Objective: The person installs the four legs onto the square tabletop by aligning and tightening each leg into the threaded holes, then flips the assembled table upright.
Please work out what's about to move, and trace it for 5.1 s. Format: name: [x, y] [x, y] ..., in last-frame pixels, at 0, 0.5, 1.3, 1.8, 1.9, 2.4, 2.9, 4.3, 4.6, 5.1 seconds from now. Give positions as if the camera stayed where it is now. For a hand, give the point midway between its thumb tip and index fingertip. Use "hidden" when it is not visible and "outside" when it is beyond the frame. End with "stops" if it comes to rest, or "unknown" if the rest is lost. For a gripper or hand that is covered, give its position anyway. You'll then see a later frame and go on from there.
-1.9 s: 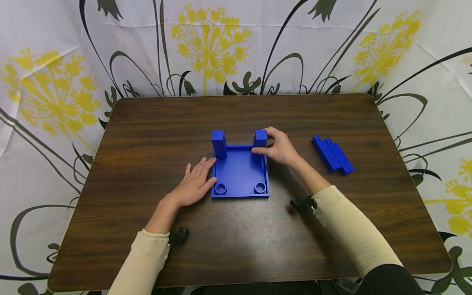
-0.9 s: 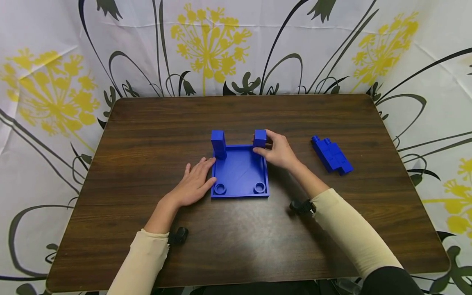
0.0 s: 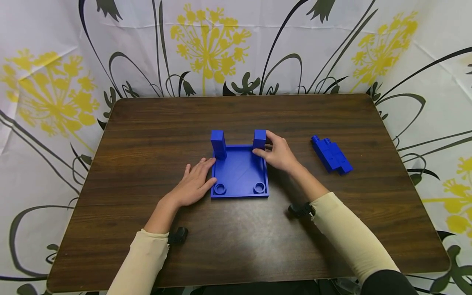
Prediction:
blue square table leg: [325, 154] [325, 153] [324, 151] [321, 153] [321, 153] [321, 157] [323, 161] [289, 150] [251, 162] [223, 173]
blue square table leg: [339, 157] [339, 157] [339, 157] [333, 148] [333, 148] [338, 153] stops
right hand: [246, 145] [284, 140] [313, 152] [311, 155] [310, 156] [311, 160] [315, 163] [276, 146] [237, 159] [209, 171]

